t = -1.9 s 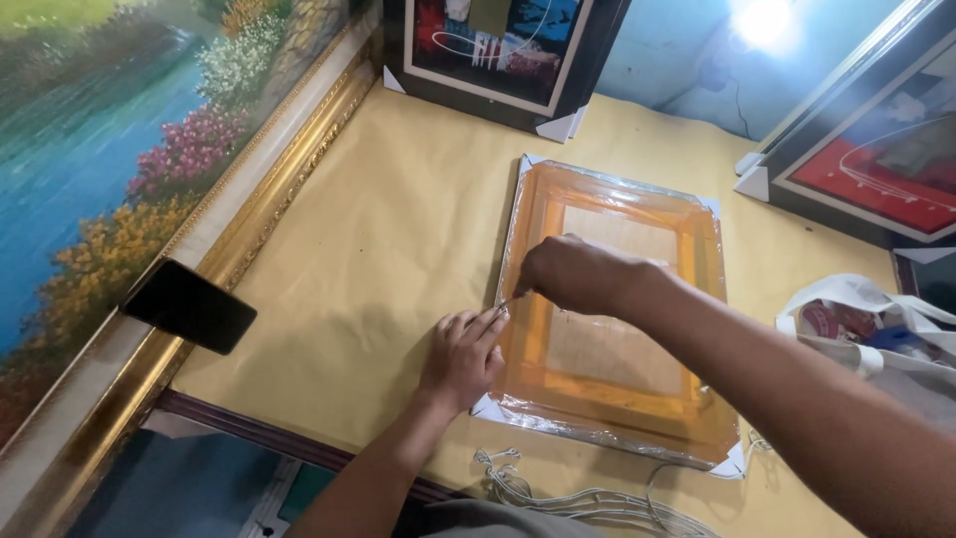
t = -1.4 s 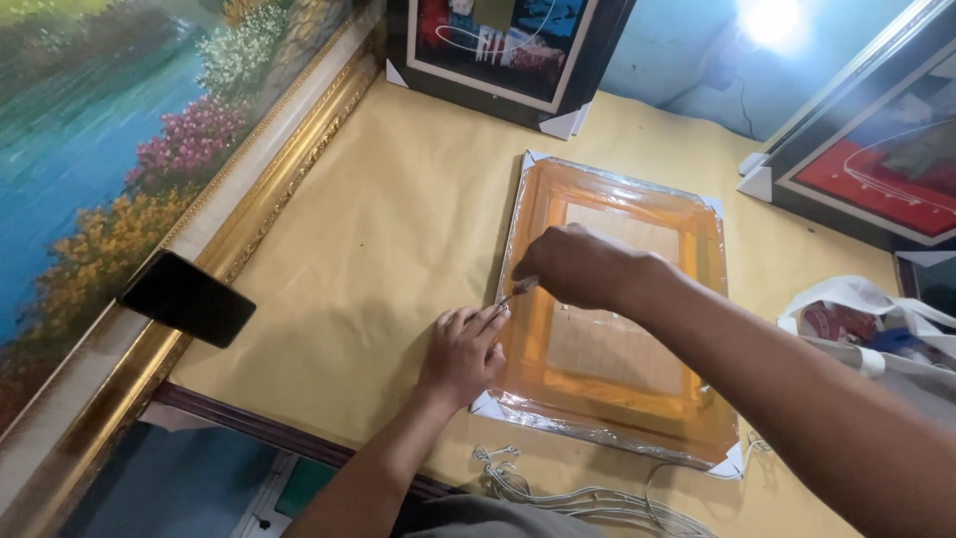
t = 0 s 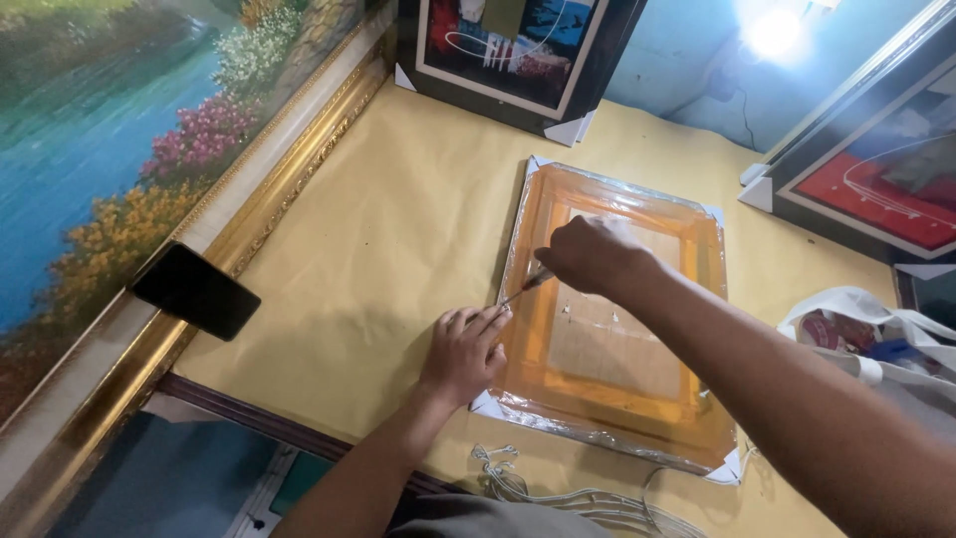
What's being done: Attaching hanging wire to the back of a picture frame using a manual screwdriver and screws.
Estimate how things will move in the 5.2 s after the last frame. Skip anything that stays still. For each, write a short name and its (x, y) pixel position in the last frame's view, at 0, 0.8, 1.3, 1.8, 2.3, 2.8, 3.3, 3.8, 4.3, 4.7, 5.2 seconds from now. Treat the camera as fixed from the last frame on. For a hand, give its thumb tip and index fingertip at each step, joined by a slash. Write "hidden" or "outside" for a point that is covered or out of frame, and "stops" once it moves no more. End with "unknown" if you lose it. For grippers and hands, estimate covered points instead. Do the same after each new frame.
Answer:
right hand: (531, 269)/(535, 253) (536, 277)/(519, 282) (544, 276)/(524, 254) (538, 277)/(525, 255) (527, 272)/(548, 256) (539, 268)/(554, 276) (556, 266)/(554, 265) (547, 263)/(551, 269) (522, 276)/(526, 284) (537, 282)/(522, 274) (550, 281)/(523, 268)

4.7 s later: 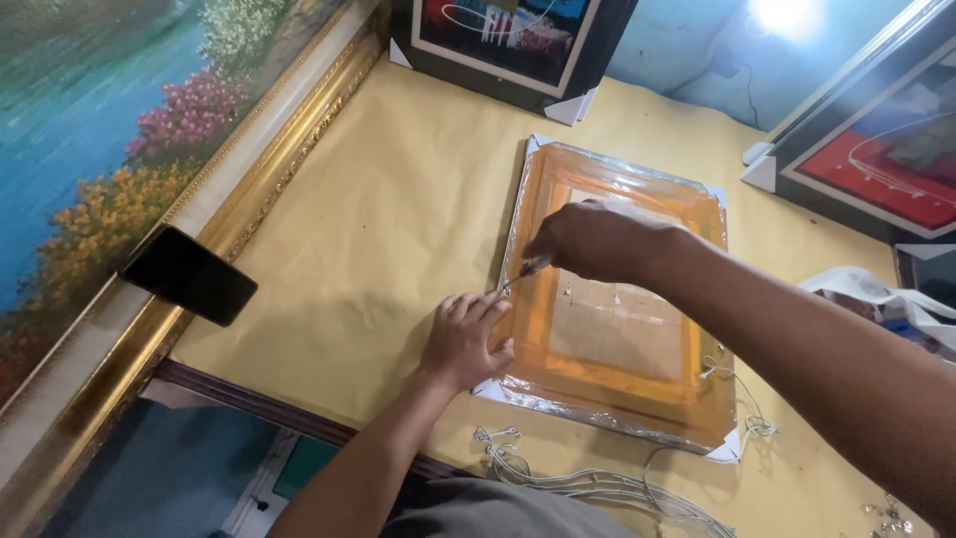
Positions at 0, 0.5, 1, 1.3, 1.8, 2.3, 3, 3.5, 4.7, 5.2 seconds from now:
right hand: (544, 264)/(528, 257) (557, 263)/(529, 251) (541, 262)/(548, 235) (546, 252)/(550, 257) (529, 251)/(552, 274) (545, 257)/(544, 272) (539, 245)/(547, 261) (538, 249)/(540, 259) (531, 251)/(539, 258) (521, 252)/(529, 270)

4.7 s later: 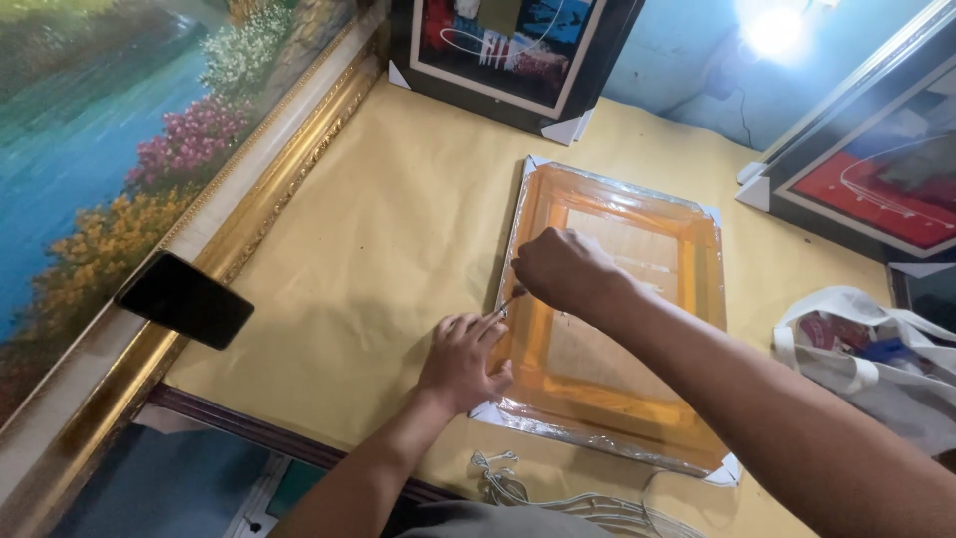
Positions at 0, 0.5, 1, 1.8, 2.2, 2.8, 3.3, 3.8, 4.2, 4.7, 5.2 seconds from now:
screwdriver with red and clear handle: (518, 290) (519, 289) (522, 292) (519, 292) (515, 294) (524, 286) (522, 294) (523, 292) (531, 286) (560, 303) (588, 411)
left hand: (507, 366)/(506, 329) (509, 365)/(507, 326) (505, 365)/(504, 327) (507, 367)/(506, 329) (508, 369)/(506, 330) (504, 368)/(502, 331) (505, 368)/(505, 329) (506, 369)/(505, 329) (507, 369)/(507, 329) (506, 366)/(508, 331) (518, 350)/(517, 331)
right hand: (527, 274)/(535, 280) (517, 276)/(525, 293) (530, 280)/(525, 293) (508, 276)/(530, 286) (519, 282)/(524, 290) (561, 285)/(561, 284) (526, 282)/(533, 298) (532, 279)/(527, 285) (555, 279)/(530, 263) (584, 277)/(586, 306) (627, 448)/(621, 414)

